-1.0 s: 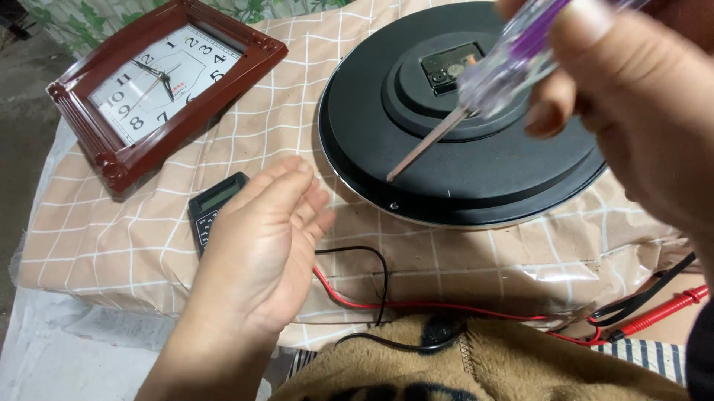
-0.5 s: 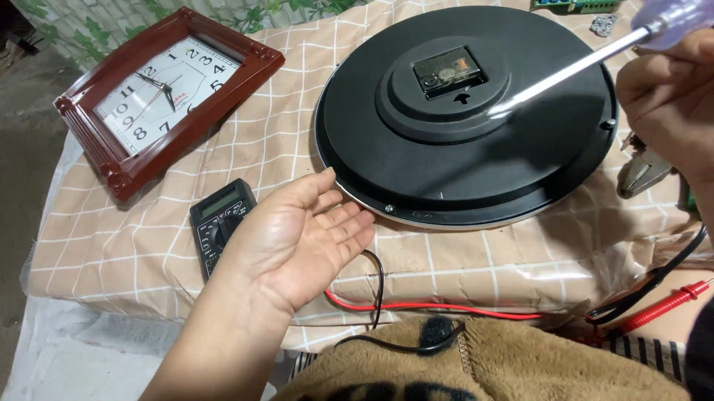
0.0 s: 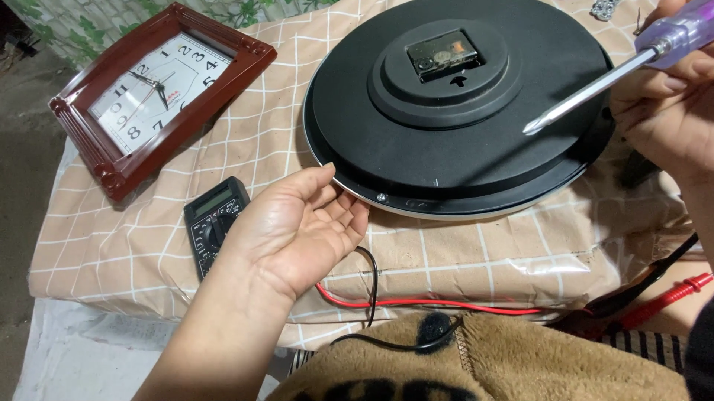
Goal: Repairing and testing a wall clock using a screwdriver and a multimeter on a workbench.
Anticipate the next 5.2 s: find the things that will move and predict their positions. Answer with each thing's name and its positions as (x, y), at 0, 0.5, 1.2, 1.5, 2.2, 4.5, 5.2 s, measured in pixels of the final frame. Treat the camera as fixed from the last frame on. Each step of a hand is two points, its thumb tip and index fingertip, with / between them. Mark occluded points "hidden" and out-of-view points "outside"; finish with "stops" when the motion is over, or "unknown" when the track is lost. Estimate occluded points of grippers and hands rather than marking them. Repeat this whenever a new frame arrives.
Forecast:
round black wall clock: (460, 102) (460, 89) (457, 84) (449, 90) (406, 104) (418, 134) (424, 137)
screwdriver with clear purple handle: (647, 56) outside outside outside hidden (672, 197) (678, 193)
left hand: (333, 171)/(337, 169) (321, 122)/(357, 116) (302, 113)/(355, 93) (296, 114)/(339, 96) (212, 107)/(270, 95) (285, 79)/(299, 107) (279, 77)/(283, 100)
right hand: outside outside/(709, 29) outside outside (706, 28)/(669, 12) (654, 76)/(630, 119) (675, 72)/(632, 119)

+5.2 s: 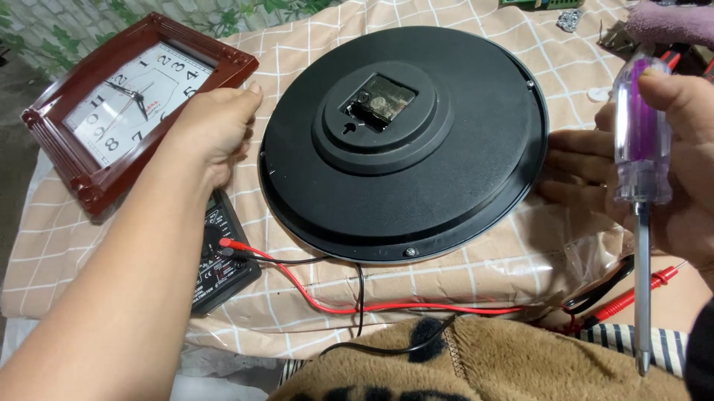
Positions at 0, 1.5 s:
screwdriver with clear purple handle: (641, 195) (614, 207)
left hand: (260, 88)/(265, 110) (189, 137)/(200, 144)
right hand: (633, 83)/(597, 126) (605, 104)/(588, 151)

